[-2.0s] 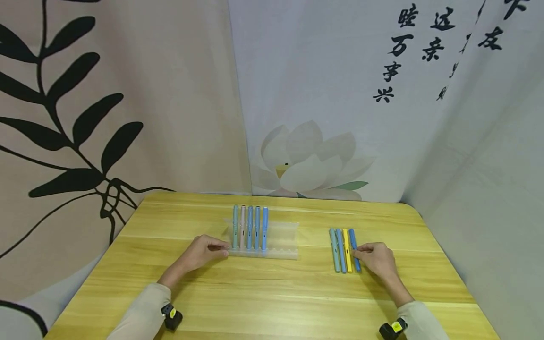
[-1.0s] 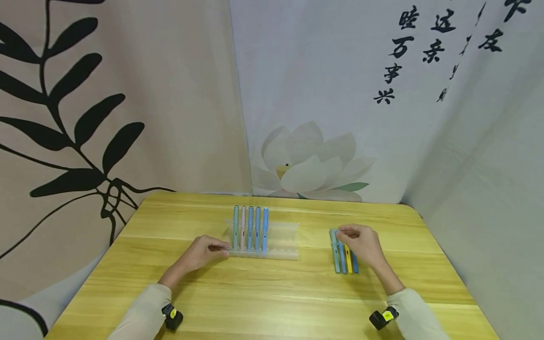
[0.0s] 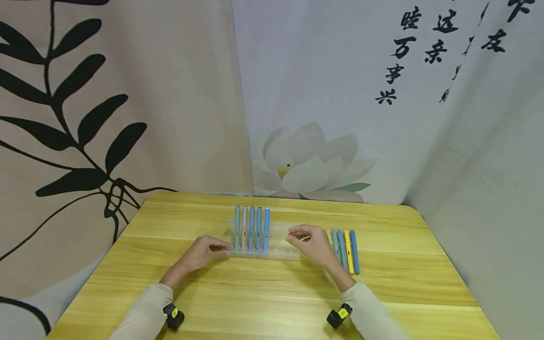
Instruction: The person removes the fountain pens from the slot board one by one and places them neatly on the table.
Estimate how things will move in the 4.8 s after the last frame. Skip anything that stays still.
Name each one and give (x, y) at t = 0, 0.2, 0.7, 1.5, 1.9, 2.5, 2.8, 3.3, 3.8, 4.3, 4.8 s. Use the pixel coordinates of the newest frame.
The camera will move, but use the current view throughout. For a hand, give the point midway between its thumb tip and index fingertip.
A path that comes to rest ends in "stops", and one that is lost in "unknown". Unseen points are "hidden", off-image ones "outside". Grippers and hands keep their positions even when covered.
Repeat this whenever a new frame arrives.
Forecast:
bright blue fountain pen: (267, 230) (267, 230) (267, 230) (267, 230) (266, 230) (274, 224) (280, 224) (298, 225) (322, 224) (341, 226) (355, 233)
right hand: (282, 234) (275, 236) (264, 235) (260, 235) (260, 235) (267, 228) (273, 228) (291, 228) (314, 228) (333, 230) (349, 235)

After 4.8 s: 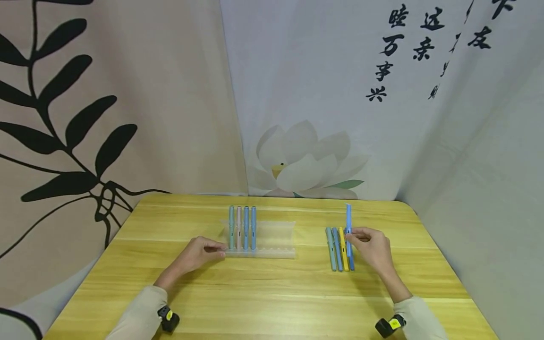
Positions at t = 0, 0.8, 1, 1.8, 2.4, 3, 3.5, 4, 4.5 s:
bright blue fountain pen: (348, 230) (361, 241) (360, 245) (358, 248) stops
right hand: (343, 232) (355, 243) (355, 247) (354, 250) (352, 243) (328, 227) (302, 227) (279, 230) (261, 234)

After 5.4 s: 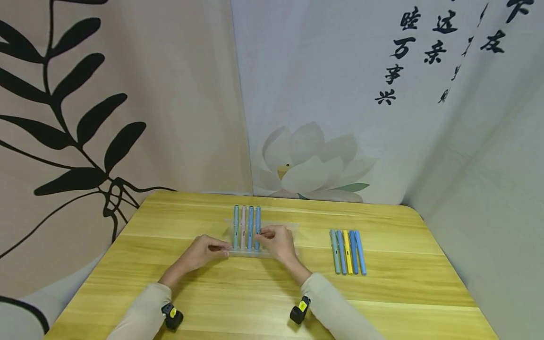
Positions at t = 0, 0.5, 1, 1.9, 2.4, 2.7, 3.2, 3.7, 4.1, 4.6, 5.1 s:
light blue fountain pen: (258, 229) (259, 229) (258, 228) (271, 223) (286, 225) (294, 226) (313, 228) (327, 230) (338, 231) (352, 234) (365, 236)
right hand: (252, 234) (252, 235) (252, 233) (265, 226) (278, 228) (288, 229) (306, 231) (321, 233) (331, 234) (345, 236) (358, 239)

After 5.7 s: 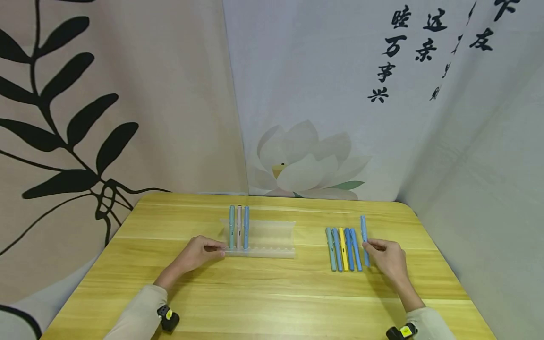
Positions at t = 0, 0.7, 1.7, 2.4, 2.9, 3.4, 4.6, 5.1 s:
right hand: (359, 242) (360, 249) (360, 247) (338, 230) (311, 229) (280, 230) (243, 233) (241, 235)

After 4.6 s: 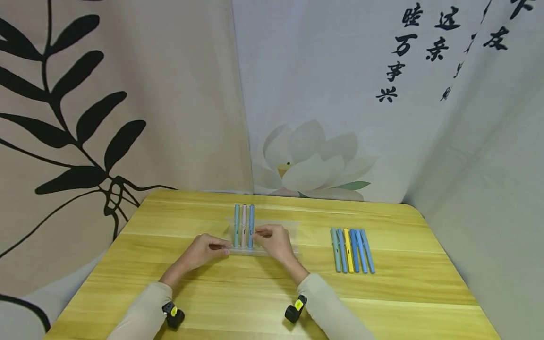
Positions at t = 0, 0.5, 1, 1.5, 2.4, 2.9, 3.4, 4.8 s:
grey-blue fountain pen: (252, 227) (251, 227) (251, 227) (253, 222) (277, 221) (296, 222) (314, 223) (370, 231)
right hand: (248, 232) (245, 234) (245, 233) (246, 226) (270, 226) (289, 226) (308, 228) (363, 234)

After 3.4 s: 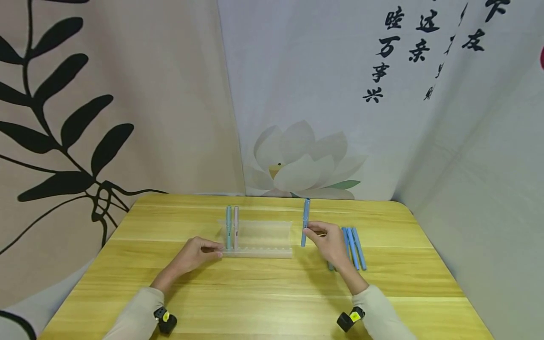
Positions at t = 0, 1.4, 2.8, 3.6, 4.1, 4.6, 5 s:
grey-blue fountain pen: (305, 222) (359, 228) (367, 245) (364, 247) stops
right hand: (300, 227) (354, 231) (363, 247) (363, 248) (356, 235) (329, 225) (305, 225)

